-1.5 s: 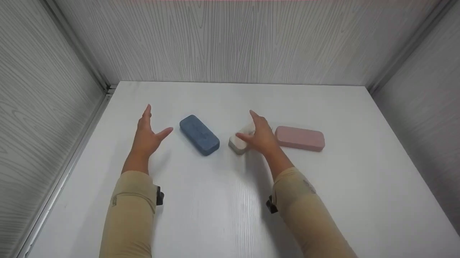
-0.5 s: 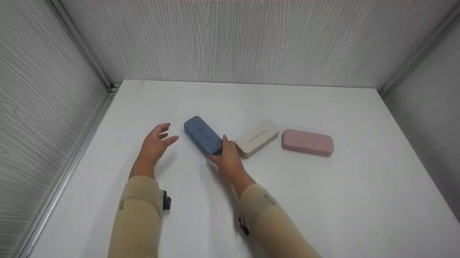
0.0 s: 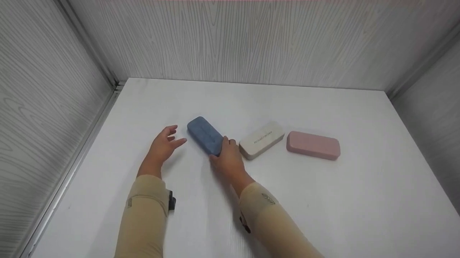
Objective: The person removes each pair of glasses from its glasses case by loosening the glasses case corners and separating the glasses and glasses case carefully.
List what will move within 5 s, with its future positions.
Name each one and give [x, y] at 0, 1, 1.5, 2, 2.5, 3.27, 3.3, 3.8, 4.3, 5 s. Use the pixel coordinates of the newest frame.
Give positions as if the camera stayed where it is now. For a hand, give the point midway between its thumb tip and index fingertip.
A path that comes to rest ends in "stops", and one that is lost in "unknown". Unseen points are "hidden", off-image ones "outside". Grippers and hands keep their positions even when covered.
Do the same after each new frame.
blue glasses case: [206, 136] [206, 144] [205, 146] [204, 151] [202, 159] stops
left hand: [179, 129] [181, 136] [183, 140] [181, 148] [179, 160] stops
right hand: [216, 143] [222, 144] [223, 144] [222, 147] [222, 153] [221, 154] [221, 154] [220, 154] [220, 153] [220, 148]

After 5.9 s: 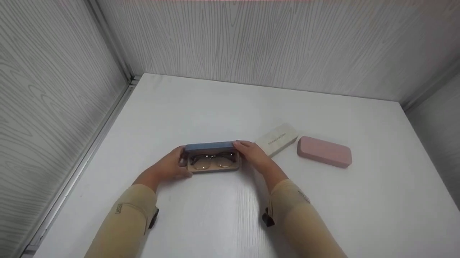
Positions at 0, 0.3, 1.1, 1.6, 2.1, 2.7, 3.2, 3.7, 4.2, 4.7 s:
right hand: [230, 139] [232, 141] [233, 155] [216, 157] [212, 155] [211, 156] [211, 156] [212, 158] [214, 157] [213, 166]

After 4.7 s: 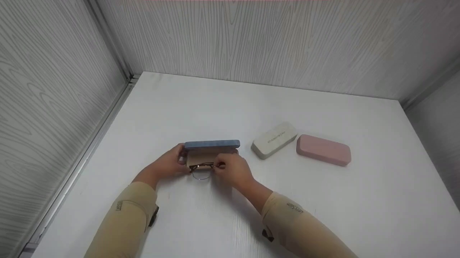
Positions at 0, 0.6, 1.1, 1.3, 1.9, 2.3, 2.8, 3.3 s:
clear-lens eyeglasses with dark frame: [211, 168] [210, 177] [210, 183] [210, 182] [209, 179] stops
right hand: [213, 164] [213, 173] [212, 175] [212, 174] [211, 170] [211, 168] [221, 137] [229, 131]

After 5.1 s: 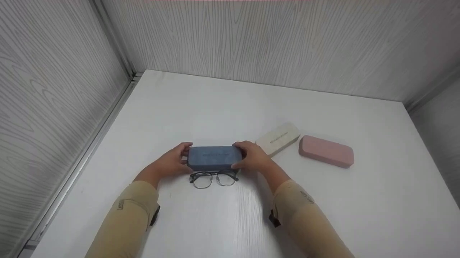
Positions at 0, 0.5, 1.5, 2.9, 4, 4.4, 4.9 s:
blue glasses case: [215, 158] [215, 158] [211, 145] [206, 144] stops
left hand: [190, 153] [192, 154] [187, 143] [181, 141] [208, 151] [225, 152] [248, 148]
right hand: [230, 152] [233, 152] [228, 140] [225, 138] [249, 154] [267, 148] [293, 132]

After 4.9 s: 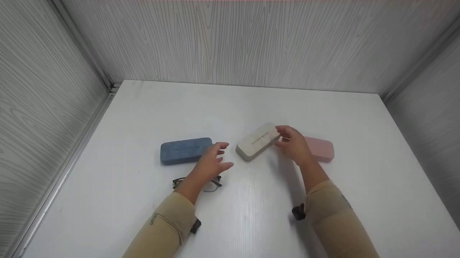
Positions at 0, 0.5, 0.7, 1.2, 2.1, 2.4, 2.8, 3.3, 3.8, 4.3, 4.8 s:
cream glasses case: [258, 141] [258, 141] [258, 141] [254, 142] [251, 145] [250, 145] [251, 146] [252, 149] [255, 147] [256, 152] [257, 162]
left hand: [228, 151] [234, 146] [235, 147] [232, 147] [228, 145] [228, 144] [228, 143] [229, 147] [231, 145] [232, 150] [232, 160]
right hand: [272, 131] [274, 127] [272, 127] [268, 132] [269, 138] [266, 138] [267, 139] [268, 144] [270, 143] [271, 147] [273, 159]

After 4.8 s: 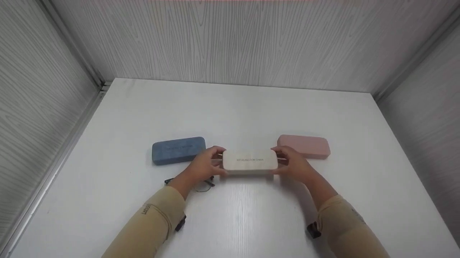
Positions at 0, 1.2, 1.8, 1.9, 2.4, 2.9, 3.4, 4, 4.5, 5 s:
right hand: [266, 158] [268, 166] [266, 166] [266, 166] [267, 163] [267, 156] [268, 150] [271, 147] [273, 149] [254, 160]

